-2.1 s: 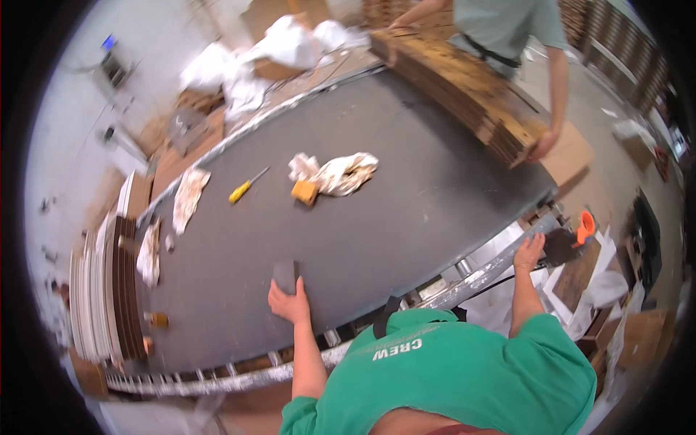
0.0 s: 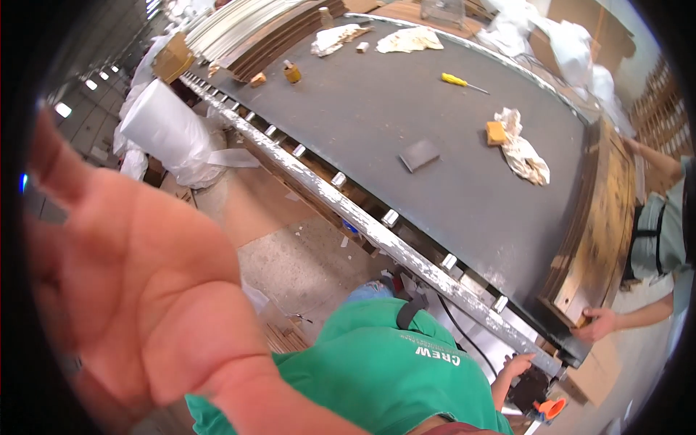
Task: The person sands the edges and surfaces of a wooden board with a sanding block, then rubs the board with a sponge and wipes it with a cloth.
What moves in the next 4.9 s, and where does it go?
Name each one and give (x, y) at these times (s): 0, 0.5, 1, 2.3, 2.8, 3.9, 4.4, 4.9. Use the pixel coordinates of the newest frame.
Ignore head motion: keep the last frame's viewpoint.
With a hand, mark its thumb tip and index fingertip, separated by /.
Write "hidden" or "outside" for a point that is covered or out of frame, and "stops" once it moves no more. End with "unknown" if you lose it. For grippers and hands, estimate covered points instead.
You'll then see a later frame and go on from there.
gray sanding block: (419, 156) (419, 156) (419, 156) (419, 156) hidden (418, 161) (449, 201) (456, 216)
stained wooden board: (604, 223) (604, 223) (608, 221) (529, 189) (434, 119) (368, 106) (370, 132) (402, 128)
right hand: (536, 351)/(521, 358) (535, 356)/(527, 353) (566, 303)/(582, 305) (543, 257)/(533, 251) (455, 171)/(444, 172) (408, 165)/(431, 151) (439, 210)/(462, 181) (452, 238)/(467, 205)

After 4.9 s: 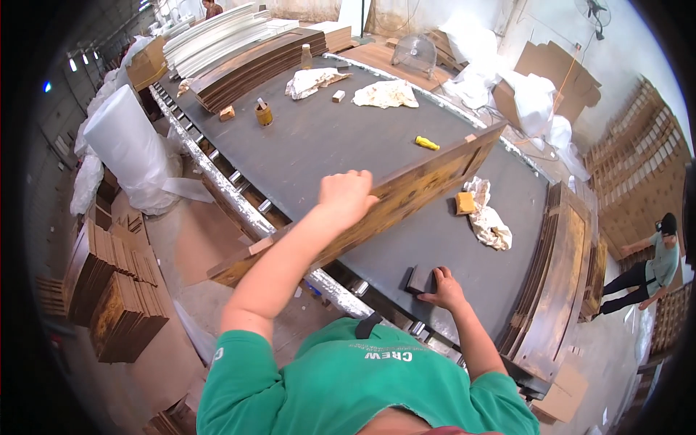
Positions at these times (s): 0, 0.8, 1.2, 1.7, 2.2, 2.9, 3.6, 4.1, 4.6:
gray sanding block: (422, 281) (470, 156) (479, 153) (472, 150) (468, 147) (465, 153) (460, 152) (461, 153) (486, 190)
right hand: (418, 302)/(433, 270) (468, 156)/(488, 147) (474, 156)/(488, 154) (471, 150)/(480, 154) (470, 138)/(475, 134) (468, 141)/(472, 140) (466, 144)/(471, 137) (466, 146)/(473, 137) (491, 184)/(498, 177)

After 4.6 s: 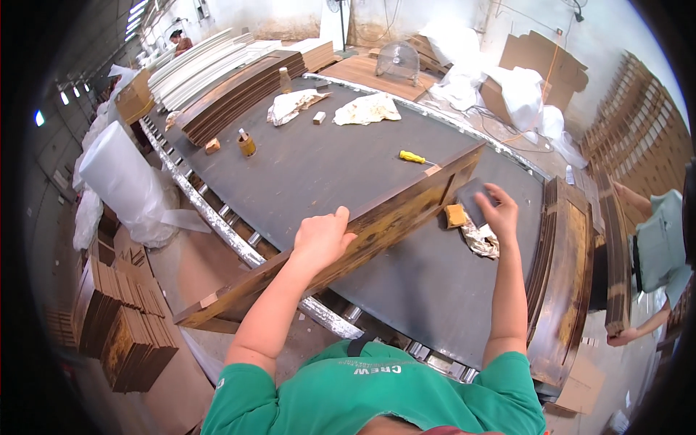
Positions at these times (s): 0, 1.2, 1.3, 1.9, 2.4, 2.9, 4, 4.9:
gray sanding block: (474, 201) (484, 135) (487, 131) (454, 161) (442, 155) (452, 166) (263, 297) (248, 275)
stained wooden board: (364, 234) (337, 250) (335, 251) (319, 262) (313, 264) (304, 267) (249, 287) (230, 286)
left hand: (354, 236)/(338, 223) (359, 238)/(345, 224) (358, 241)/(345, 226) (214, 307)/(194, 304) (216, 308)/(195, 306) (220, 301)/(196, 291) (213, 319)/(204, 310) (215, 318)/(206, 307)
right hand: (478, 195)/(486, 186) (482, 145)/(490, 129) (484, 139)/(492, 122) (462, 152)/(461, 145) (451, 154)/(453, 141) (456, 169)/(458, 152) (261, 316)/(274, 295) (244, 279)/(256, 257)

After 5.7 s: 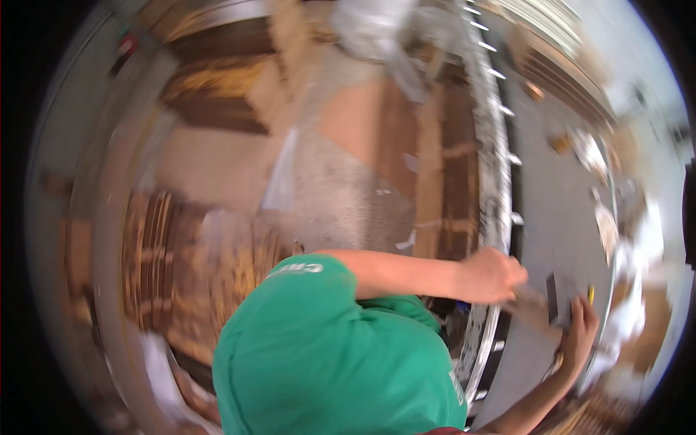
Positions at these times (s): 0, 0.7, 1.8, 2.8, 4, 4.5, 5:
gray sanding block: (561, 299) (566, 293) (551, 319) (539, 320) (556, 292) (566, 287) (565, 286)
stained wooden board: (535, 312) (533, 319) (570, 324) (567, 320) (564, 322) (556, 321) (555, 321)
left hand: (507, 297)/(510, 282) (510, 295)/(511, 279) (504, 288)/(509, 273) (503, 277)/(510, 262) (505, 285)/(509, 268) stops
right hand: (577, 301)/(574, 296) (579, 295)/(577, 289) (545, 329)/(564, 325) (548, 329)/(557, 318) (567, 302)/(568, 298) (576, 296)/(580, 294) (575, 292)/(581, 290)

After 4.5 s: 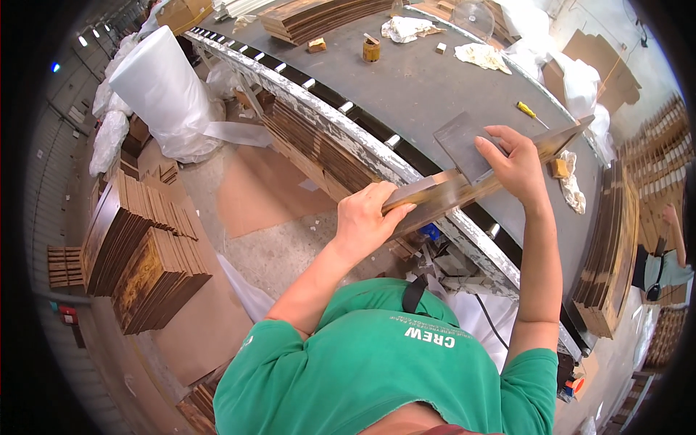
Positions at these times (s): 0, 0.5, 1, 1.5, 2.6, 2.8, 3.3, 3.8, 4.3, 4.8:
gray sanding block: (465, 147) (463, 147) (527, 126) (491, 109) (487, 110) stops
stained wooden board: (489, 179) (488, 180) (490, 173) (490, 172) (495, 170) stops
left hand: (409, 206)/(395, 194) (409, 205)/(396, 192) (406, 205)/(391, 191) (443, 169)/(435, 154) (436, 171)/(434, 161) (445, 173)/(436, 160) (440, 168)/(429, 164) (445, 175)/(433, 173) (438, 172)/(433, 160) (441, 164)/(436, 161)
right hand: (480, 143)/(487, 134) (474, 142)/(483, 131) (536, 134)/(537, 127) (505, 112)/(509, 106) (500, 115)/(506, 106) (500, 116)/(507, 106) (496, 117)/(504, 106) stops

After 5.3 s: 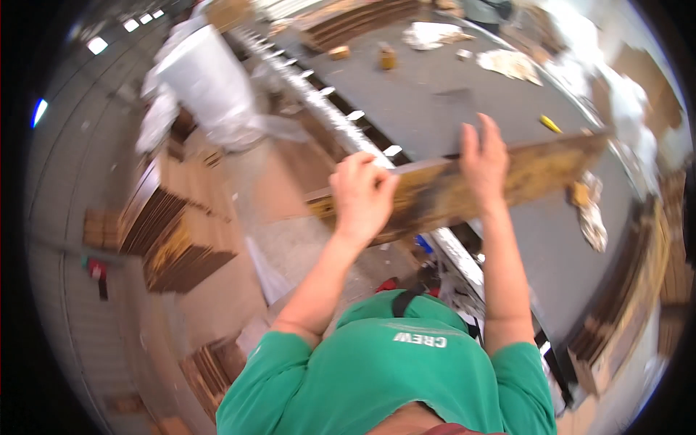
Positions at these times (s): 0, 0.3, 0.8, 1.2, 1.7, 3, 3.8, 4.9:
gray sanding block: (457, 121) (439, 105) (447, 114) (447, 127) (429, 126) (397, 166) (371, 195) (386, 179)
stained wooden board: (459, 188) (501, 179) (519, 176) (502, 181) (460, 191) (447, 195) (466, 189) (461, 203)
left hand: (391, 180)/(381, 180) (364, 176)/(362, 177) (373, 175)/(367, 166) (381, 196)/(361, 186) (359, 205)/(336, 188) (365, 212)/(343, 196) (364, 208)/(343, 190) (369, 219)/(347, 204)
right hand: (464, 128)/(478, 114) (441, 127)/(460, 115) (446, 127)/(465, 117) (455, 139)/(474, 120) (440, 120)/(446, 106) (403, 141)/(408, 147) (396, 199)/(401, 172) (401, 149)/(403, 150)

